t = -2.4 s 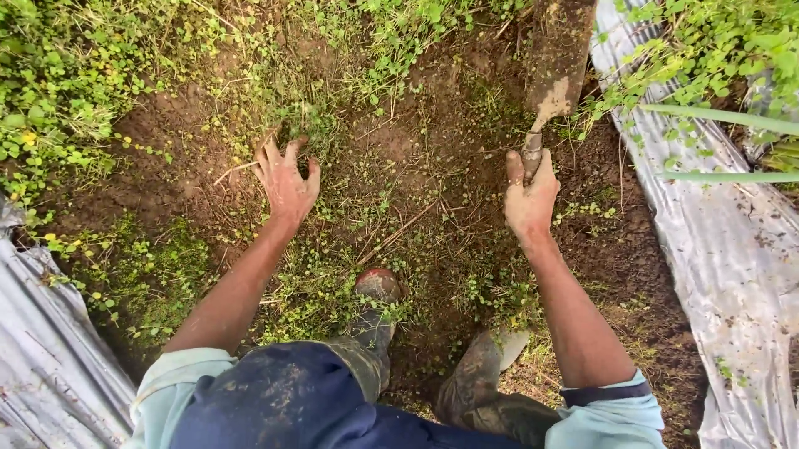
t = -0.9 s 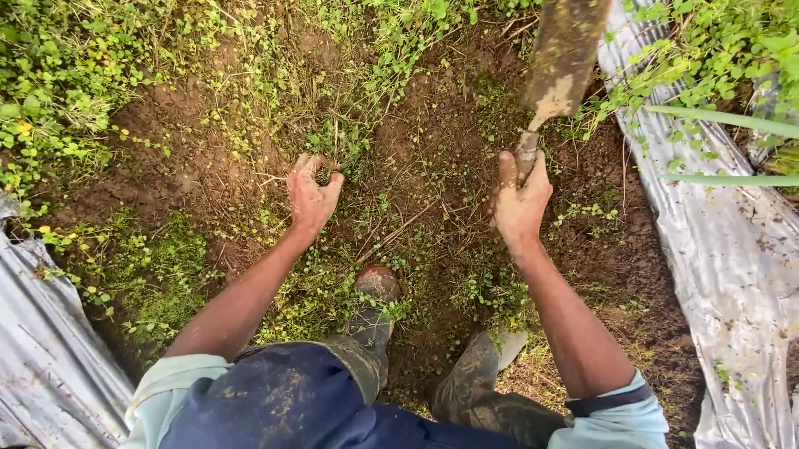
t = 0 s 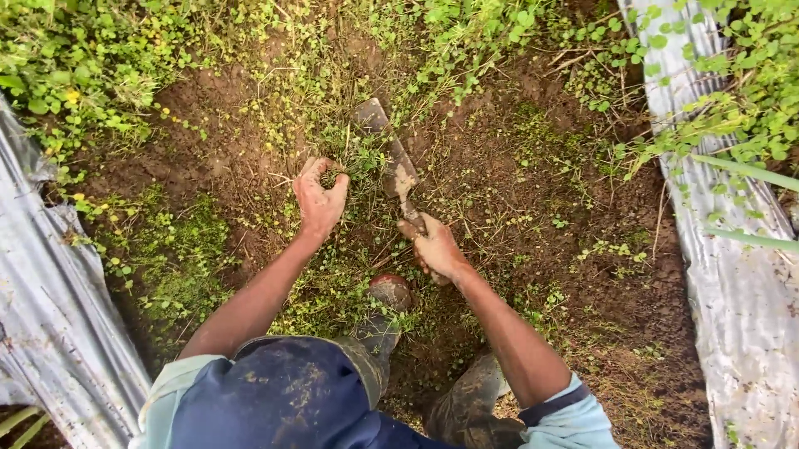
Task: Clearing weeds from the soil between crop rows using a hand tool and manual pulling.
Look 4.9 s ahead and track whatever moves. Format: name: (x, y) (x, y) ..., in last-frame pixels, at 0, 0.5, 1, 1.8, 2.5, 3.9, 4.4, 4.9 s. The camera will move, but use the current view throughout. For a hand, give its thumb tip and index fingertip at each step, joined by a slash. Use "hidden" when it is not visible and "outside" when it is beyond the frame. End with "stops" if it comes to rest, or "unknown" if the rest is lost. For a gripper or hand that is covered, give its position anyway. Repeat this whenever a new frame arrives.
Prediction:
muddy cleaver with wooden handle: (401, 175) (374, 157) (345, 173) (422, 117) (458, 124) (483, 195) stops
bunch of loose green weeds: (357, 157) (332, 157) (327, 155) (313, 192) (408, 227) stops
left hand: (343, 177)/(330, 164) (318, 173)/(306, 162) (310, 174)/(298, 164) (304, 214)/(300, 204) (283, 204)/(258, 174) (465, 207)/(468, 161) (731, 157)/(710, 32) (676, 130)/(664, 121)
right hand: (397, 227)/(406, 237) (375, 204)/(378, 209) (364, 221)/(367, 214) (405, 178)/(402, 175) (440, 178)/(433, 187) (618, 216)/(628, 207) (665, 208)/(672, 198) (711, 195)/(713, 191)

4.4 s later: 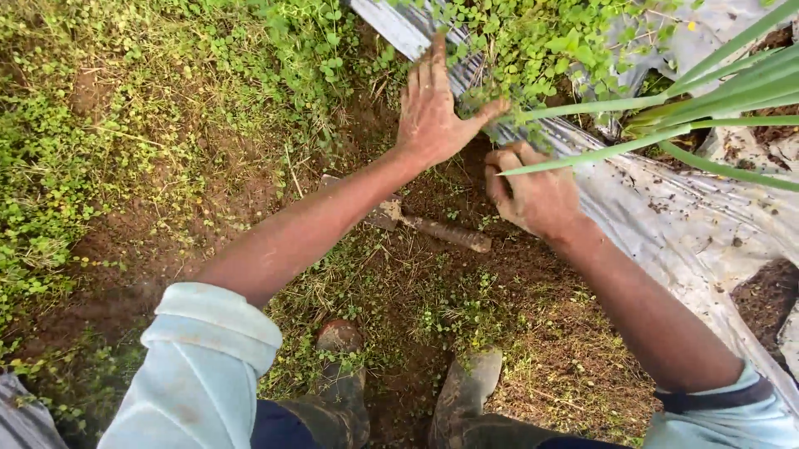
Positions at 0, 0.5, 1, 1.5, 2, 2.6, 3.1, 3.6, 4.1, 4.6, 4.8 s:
left hand: (509, 108)/(435, 28) (493, 100)/(484, 97) (477, 187)/(482, 179) (413, 99)/(375, 45) (379, 122)/(380, 106) (395, 114)/(415, 91) (349, 102)/(322, 67) (369, 128)/(373, 128) (345, 88)/(363, 70) (371, 153)/(384, 130) (331, 74)/(360, 32)
right hand: (489, 168)/(493, 158) (519, 142)/(520, 138) (520, 166)/(525, 136) (479, 126)/(490, 114) (480, 125)/(486, 116) (476, 123)/(483, 115) (476, 124)/(481, 113) (478, 127)/(485, 120) stops

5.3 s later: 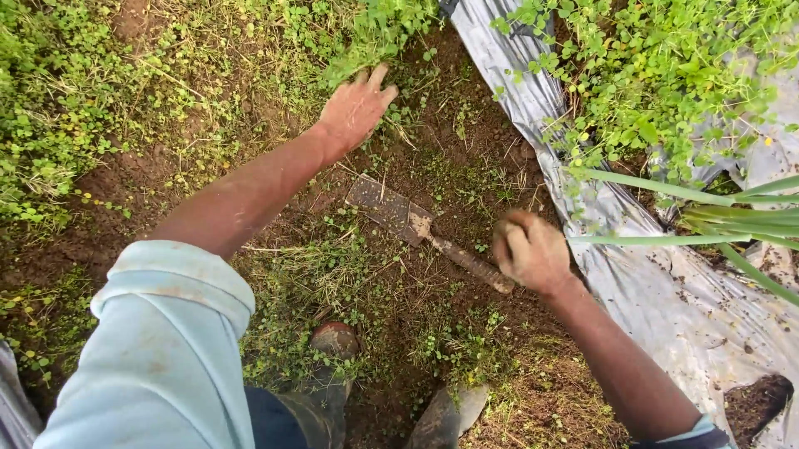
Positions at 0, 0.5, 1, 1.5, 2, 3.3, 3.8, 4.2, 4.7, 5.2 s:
muddy cleaver with wooden handle: (419, 227) (415, 233) (398, 152) (421, 155) outside (425, 66) (432, 50) (363, 155) (363, 144) (332, 178)
bunch of loose green weeds: (322, 272) (322, 272) (322, 272) (322, 272) (322, 272) (322, 272) (322, 272) (271, 165) (265, 188) (252, 195)
left hand: (354, 100)/(386, 89) (357, 71)/(377, 46) (335, 75)/(358, 50) (387, 92)/(416, 48) (354, 29)/outside (319, 35)/(323, 64) (276, 129)/(289, 113) (246, 191)/(240, 169) (243, 220)/(221, 203) (231, 211)/(185, 190)
right hand: (499, 228)/(502, 232) (438, 297)/(433, 292) (403, 217)/(402, 206) (410, 216)/(421, 207) (424, 70)/(450, 71) (417, 146)/(421, 132) (407, 130)/(416, 106) (369, 229)/(371, 206) (366, 212)/(371, 197) (337, 245)/(346, 219)

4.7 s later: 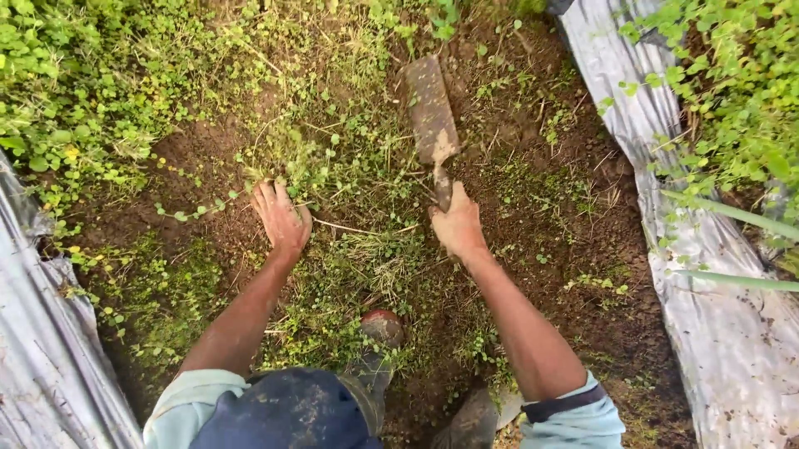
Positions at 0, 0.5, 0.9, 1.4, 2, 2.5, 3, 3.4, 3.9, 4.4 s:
muddy cleaver with wooden handle: (438, 143) (400, 174) (374, 155) (555, 140) (544, 117) (521, 107) (451, 185) (447, 202) (576, 172) (481, 128)
bunch of loose green weeds: (327, 175) (316, 184) (312, 181) (320, 185) (320, 185) (317, 182) (325, 189) (329, 185) (323, 194) (383, 231)
left hand: (299, 204)/(280, 185) (290, 194)/(253, 170) (291, 195)/(253, 162) (291, 183)/(251, 169) (293, 176)/(252, 169) (294, 175)/(252, 169) (294, 177)/(253, 169) (297, 192)/(264, 179) (297, 186)/(266, 170) (362, 234)/(367, 213)
right hand: (435, 215)/(440, 199) (400, 244)/(411, 218) (375, 235)/(381, 215) (501, 219)/(520, 205) (491, 195)/(506, 177) (481, 188)/(491, 173) (457, 261)/(466, 248) (437, 267)/(445, 252) (541, 253)/(557, 239) (451, 211)/(465, 195)

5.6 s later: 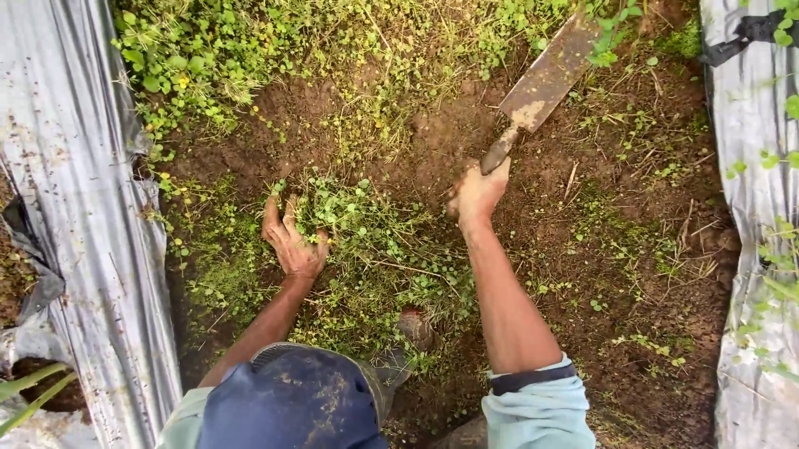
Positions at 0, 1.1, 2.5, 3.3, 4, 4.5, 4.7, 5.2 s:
muddy cleaver with wooden handle: (529, 107) (441, 110) (457, 127) (453, 88) (425, 69) (376, 116) (357, 196) (540, 209)
bunch of loose green weeds: (356, 224) (357, 230) (376, 252) (376, 252) (376, 252) (376, 252) (376, 252) (402, 267)
left hand: (319, 222)/(291, 198) (325, 217)/(294, 191) (350, 229)/(348, 217) (345, 228)/(333, 194) (345, 228)/(333, 194) (344, 227)/(325, 192) (345, 230)/(322, 193) (379, 236)/(372, 204)
right hand: (473, 166)/(488, 151) (424, 186)/(430, 171) (465, 204)/(468, 184) (440, 159)/(445, 145) (417, 145)/(423, 121) (396, 191)/(396, 174) (397, 218)/(403, 247) (523, 276)/(529, 261)

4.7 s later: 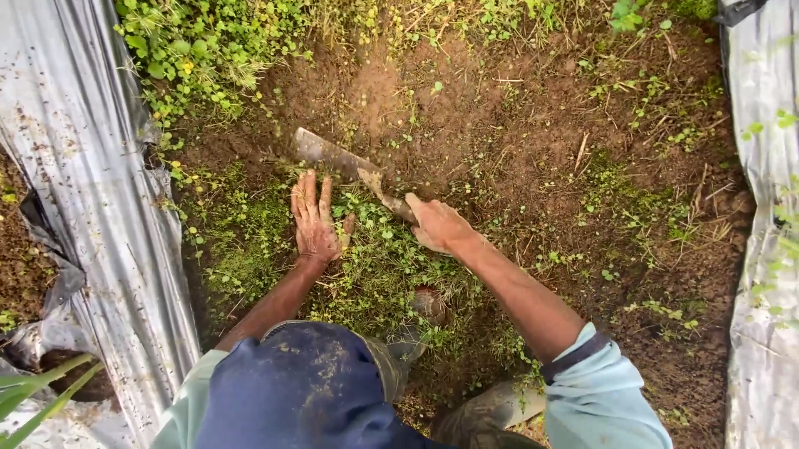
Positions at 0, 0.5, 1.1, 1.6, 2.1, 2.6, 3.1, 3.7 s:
muddy cleaver with wooden handle: (365, 175) (550, 177) (606, 231) stops
bunch of loose green weeds: (381, 239) (411, 246) (468, 279) (494, 273) (554, 286) (569, 253) (565, 255) (551, 262)
left hand: (352, 211)/(327, 174) (387, 215)/(379, 183) (471, 297)/(454, 204) (484, 288)/(480, 238) (556, 323)/(532, 285) (593, 318)/(567, 245) (551, 279)/(527, 264) (524, 281)/(519, 259)
right hand: (405, 196)/(411, 224) (534, 247)/(539, 232) (574, 329)/(599, 295) (522, 293)/(537, 275) (572, 329)/(616, 290) (592, 288)/(578, 271) (587, 311)/(618, 274) (585, 332)/(600, 282)

